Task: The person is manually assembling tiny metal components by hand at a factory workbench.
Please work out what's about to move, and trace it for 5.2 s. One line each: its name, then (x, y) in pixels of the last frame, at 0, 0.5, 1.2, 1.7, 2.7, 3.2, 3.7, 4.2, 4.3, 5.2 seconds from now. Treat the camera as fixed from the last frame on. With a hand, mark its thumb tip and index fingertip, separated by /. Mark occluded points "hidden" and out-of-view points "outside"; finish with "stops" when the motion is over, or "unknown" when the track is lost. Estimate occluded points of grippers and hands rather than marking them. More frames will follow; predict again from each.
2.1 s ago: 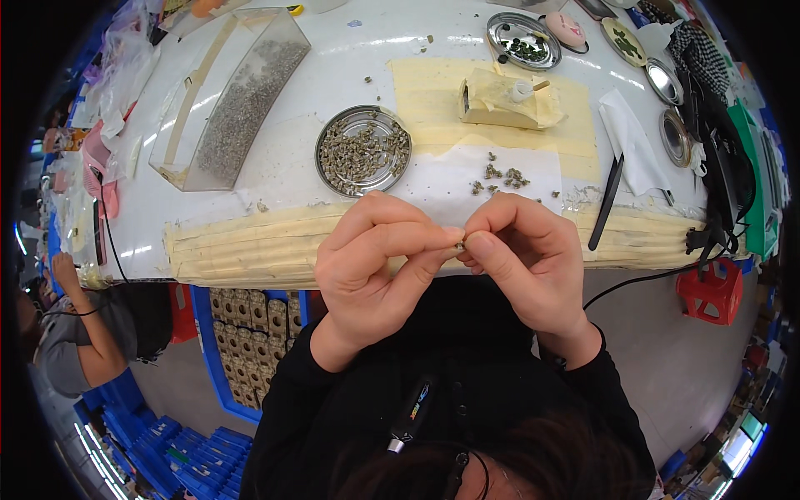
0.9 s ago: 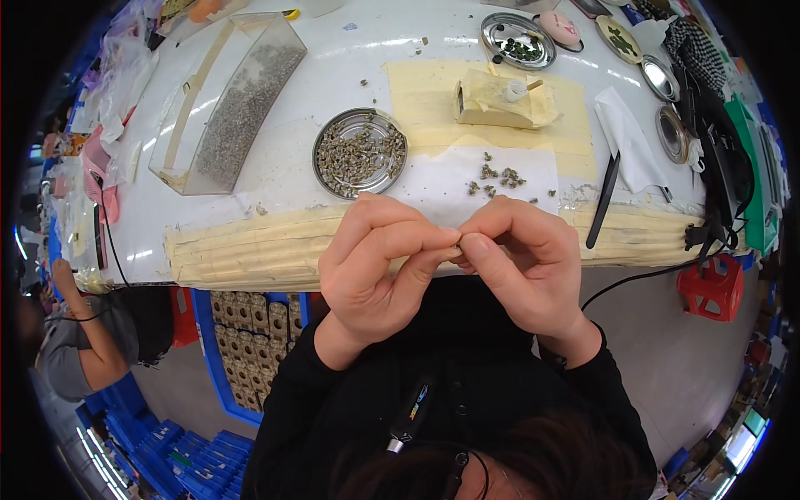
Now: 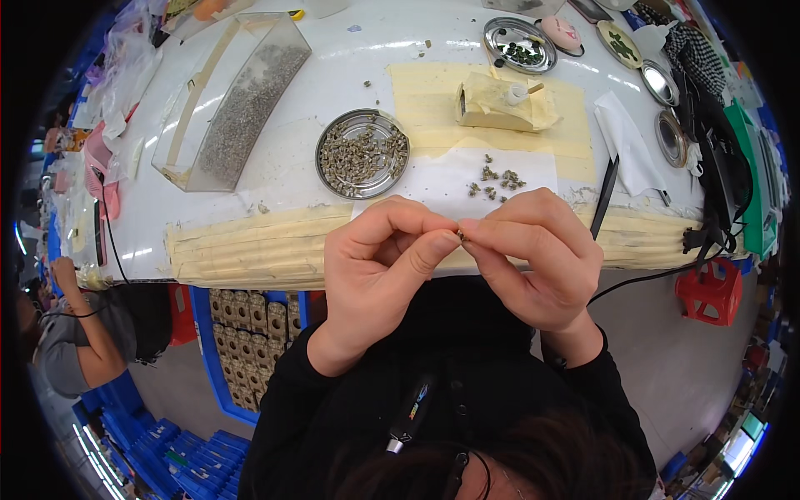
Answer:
left hand: (449, 242)/(450, 232) (444, 234)/(442, 219) (441, 238)/(433, 226) (441, 237)/(436, 226) (447, 240)/(448, 217) (449, 242)/(453, 219) (454, 244)/(465, 224) (451, 238)/(458, 222) stops
right hand: (469, 238)/(470, 221) (471, 235)/(472, 217) (464, 233)/(464, 219) (466, 230)/(468, 214) (472, 222)/(473, 206) (472, 238)/(470, 219) stops

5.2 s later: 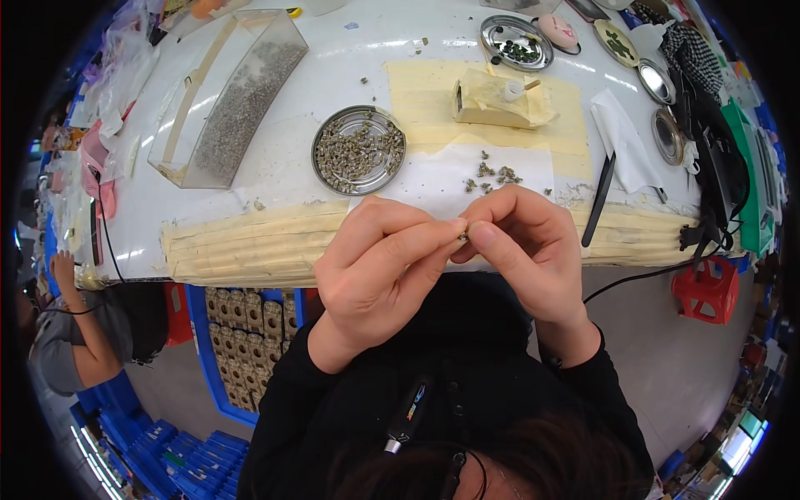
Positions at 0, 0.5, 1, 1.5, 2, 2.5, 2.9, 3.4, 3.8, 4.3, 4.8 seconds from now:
left hand: (448, 237)/(455, 221) (456, 240)/(460, 222) (462, 244)/(459, 220) (443, 240)/(453, 223) (440, 243)/(453, 220) (457, 257)/(459, 227) (443, 248)/(448, 229) (442, 244)/(450, 225) (446, 244)/(452, 226) (443, 233)/(448, 214) (444, 236)/(450, 220)

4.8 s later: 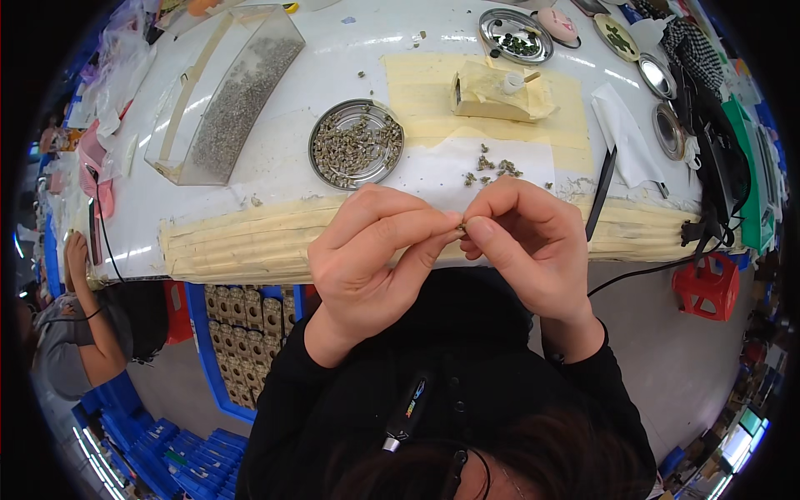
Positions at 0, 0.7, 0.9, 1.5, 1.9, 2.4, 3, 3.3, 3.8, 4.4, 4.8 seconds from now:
tiny metal component: (461, 227) (461, 232) (463, 232) (464, 236) (467, 233) (461, 227) (447, 200) (447, 199) (455, 212) stops
left hand: (443, 230)/(449, 214) (451, 237)/(449, 219) (451, 239)/(454, 220) (453, 243)/(450, 222) (458, 243)/(456, 218) (446, 240)/(446, 217) (425, 214)/(438, 194) (423, 213)/(435, 193) (442, 228)/(435, 207) (451, 223)/(440, 205) (451, 224)/(440, 207)
right hand: (470, 229)/(467, 225) (471, 229)/(458, 228) (473, 229)/(461, 230) (476, 230)/(459, 233) (481, 227)/(461, 233) (477, 224)/(462, 216) (459, 220)/(463, 198) (459, 218)/(460, 197) (465, 218)/(466, 194) (463, 220)/(463, 200) (467, 218)/(461, 199)

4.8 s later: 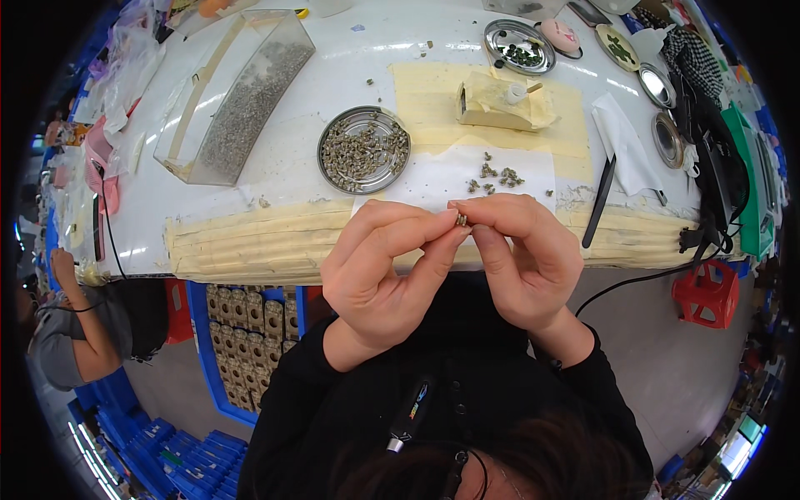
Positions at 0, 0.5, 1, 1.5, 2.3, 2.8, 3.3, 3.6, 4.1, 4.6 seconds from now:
tiny metal component: (461, 220) (461, 220) (476, 176) hidden hidden hidden hidden hidden hidden hidden
tiny metal component: hidden hidden hidden (365, 171) (396, 169) (451, 184) (462, 201) (467, 203) (473, 209) (475, 206)
left hand: (455, 229)/(445, 212) (451, 229)/(445, 212) (457, 185)/(465, 171) (353, 183)/(350, 170) (376, 175)/(372, 170) (423, 185)/(433, 170) (445, 217)/(449, 189) (449, 213)/(450, 192) (456, 213)/(457, 194) (456, 213)/(460, 190)
right hand: (471, 222)/(466, 204) (472, 227)/(467, 205) (550, 191)/(552, 174) (553, 200)/(553, 181) (503, 211)/(503, 189) (466, 198)/(470, 168) (470, 202)/(478, 188) (473, 205)/(479, 188) (480, 210)/(469, 202) (485, 202)/(475, 204)

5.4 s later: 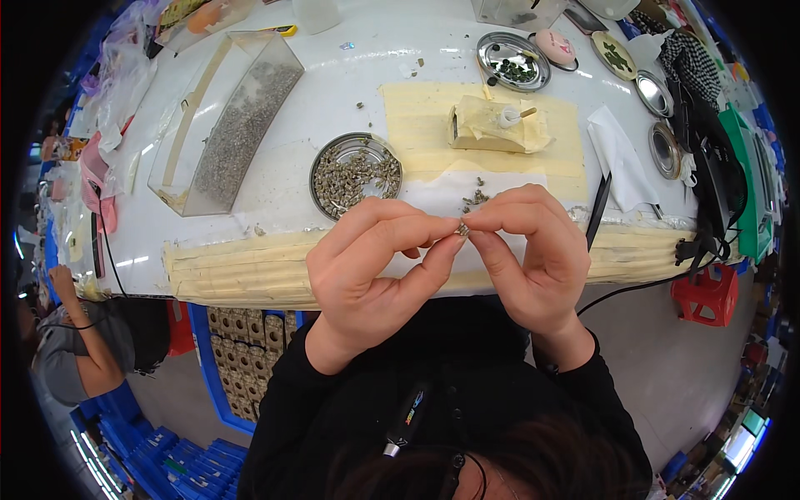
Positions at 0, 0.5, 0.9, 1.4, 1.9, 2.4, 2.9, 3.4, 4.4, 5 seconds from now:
tiny metal component: (462, 230) (468, 207) (461, 211) (452, 207) (449, 202) (457, 205) (457, 204) (457, 203) (446, 205) (460, 212)
thin glue applicator stick: (528, 112) (528, 112) (528, 112) (528, 112) (572, 149) (512, 191) (508, 194) (506, 194) (508, 101) (508, 101)
left hand: (441, 239)/(441, 220) (442, 212)/(448, 196) (445, 217)/(444, 200) (433, 215)/(438, 199) (434, 211)/(435, 197) (441, 211)/(444, 196) (443, 211)/(445, 196) (443, 211)/(445, 196) (431, 209)/(428, 194) (441, 221)/(443, 202)
right hand: (467, 233)/(472, 216) (511, 201)/(514, 177) (471, 216)/(473, 195) (555, 132)/(559, 114) (566, 148)/(580, 141) (523, 191)/(515, 170) (514, 195)/(515, 176) (512, 194)/(513, 178) (527, 123)/(532, 118) (462, 207)/(461, 217)

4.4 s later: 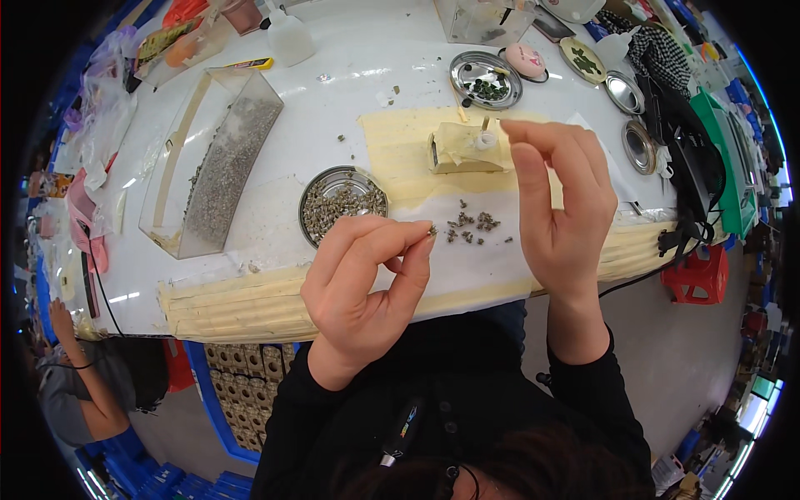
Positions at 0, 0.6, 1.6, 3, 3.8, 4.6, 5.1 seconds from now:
tiny metal component: (432, 231) (447, 237) (447, 234) (458, 253) (460, 258) (455, 248) (455, 258)
left hand: (418, 236)/(416, 223) (429, 246)/(430, 230) (429, 238)/(429, 225) (434, 255)/(443, 248) (441, 261)/(445, 246) (436, 251)/(445, 241) (437, 259)/(444, 243)
right hand: (505, 146)/(509, 139) (448, 232)/(448, 241) (454, 228)/(459, 227) (464, 245)/(450, 242) (467, 241)/(451, 252) (461, 243)/(454, 244) (455, 249)/(450, 250)

